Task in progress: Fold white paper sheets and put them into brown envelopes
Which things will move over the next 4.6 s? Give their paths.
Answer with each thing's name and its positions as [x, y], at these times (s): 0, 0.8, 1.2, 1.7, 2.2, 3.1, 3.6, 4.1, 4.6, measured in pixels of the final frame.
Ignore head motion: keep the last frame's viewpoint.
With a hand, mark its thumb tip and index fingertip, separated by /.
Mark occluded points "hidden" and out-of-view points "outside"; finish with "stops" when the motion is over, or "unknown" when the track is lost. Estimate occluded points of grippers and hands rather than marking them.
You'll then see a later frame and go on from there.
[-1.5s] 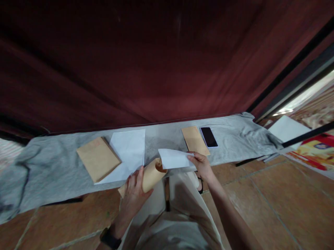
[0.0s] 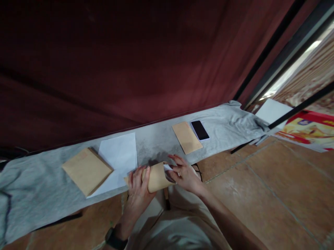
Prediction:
brown envelope: [151, 178] [155, 172] [156, 171] [157, 148] [156, 141] stops
folded white paper sheet: [168, 169] [173, 161] [175, 163] hidden hidden hidden hidden hidden hidden
left hand: [153, 184]/[149, 168] [156, 178]/[153, 163] [154, 177]/[156, 162] [151, 169]/[138, 159] [162, 159]/[159, 156] [154, 162]/[155, 154] [155, 163]/[157, 157] stops
right hand: [169, 172]/[169, 177] [174, 166]/[175, 163] [173, 165]/[176, 167] [173, 155]/[173, 154] [167, 153]/[168, 154] [164, 160]/[160, 155] [165, 159]/[162, 156] stops

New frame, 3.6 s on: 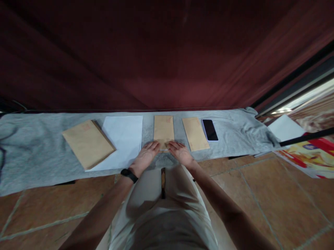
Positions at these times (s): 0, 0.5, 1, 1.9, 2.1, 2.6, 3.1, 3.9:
left hand: [159, 152]/[162, 146] [158, 151]/[162, 149] [161, 152]/[164, 148] [164, 158]/[167, 150] [160, 159]/[165, 149] [159, 159]/[161, 150] [171, 139]/[172, 130] [169, 130]/[172, 124]
right hand: [170, 150]/[166, 147] [170, 150]/[166, 147] [169, 151]/[166, 149] [169, 149]/[167, 148] [163, 157]/[161, 148] [167, 157]/[167, 148] stops

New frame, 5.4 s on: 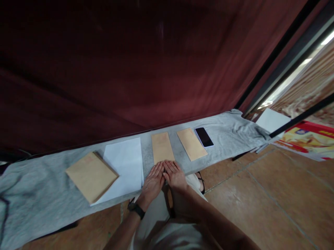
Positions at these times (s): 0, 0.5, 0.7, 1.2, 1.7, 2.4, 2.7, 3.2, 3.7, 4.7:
left hand: [163, 177]/[164, 165] [169, 155]/[169, 147] [167, 148]/[168, 141] [167, 149]/[171, 144] [164, 170]/[165, 161] [162, 161]/[160, 155] [165, 160]/[165, 153] [162, 147]/[161, 140] [167, 152]/[169, 145] [170, 181]/[171, 168]
right hand: [164, 174]/[162, 163] [165, 174]/[163, 165] [166, 173]/[163, 163] [166, 174]/[163, 164] [166, 173]/[163, 164] [167, 168]/[165, 159] [169, 159]/[168, 163] [169, 167]/[167, 171] unknown

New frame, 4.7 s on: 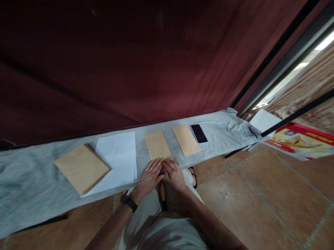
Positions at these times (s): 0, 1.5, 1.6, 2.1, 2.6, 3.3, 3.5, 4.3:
brown envelope: [158, 147] [157, 147] [157, 147] [149, 140] [153, 151] stops
left hand: [163, 176]/[165, 163] [160, 169]/[165, 163] [161, 167]/[166, 161] [154, 151]/[154, 149] [158, 162]/[158, 166] [161, 176]/[160, 166] [162, 177]/[157, 166] [158, 177]/[157, 167]
right hand: [166, 171]/[162, 163] [172, 161]/[170, 155] [171, 159]/[170, 155] [170, 156]/[169, 153] [166, 162]/[165, 158] [162, 173]/[158, 164] [161, 175]/[157, 166] [164, 172]/[162, 163]

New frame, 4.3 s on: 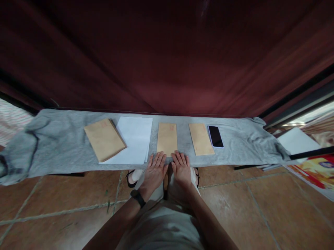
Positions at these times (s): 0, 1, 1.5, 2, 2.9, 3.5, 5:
left hand: [167, 166]/[167, 157] [164, 169]/[163, 156] [162, 170]/[163, 157] [161, 170]/[163, 157] [161, 161]/[161, 154] [163, 153]/[156, 146] [164, 153]/[162, 153]
right hand: [173, 163]/[172, 155] [175, 165]/[173, 156] [167, 166]/[165, 158] [167, 166]/[166, 157] [171, 165]/[171, 155] [171, 165]/[171, 155] [171, 159]/[170, 151]

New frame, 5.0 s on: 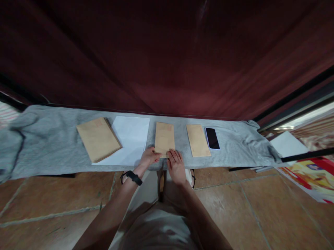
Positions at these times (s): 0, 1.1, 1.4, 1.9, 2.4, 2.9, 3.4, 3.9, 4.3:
left hand: [161, 154]/[159, 154] [157, 153]/[154, 151] [157, 154]/[153, 152] [158, 155]/[161, 150] [168, 144]/[169, 136] [169, 140]/[171, 133] [169, 149]/[172, 141] [168, 162]/[168, 150] [165, 171]/[165, 155]

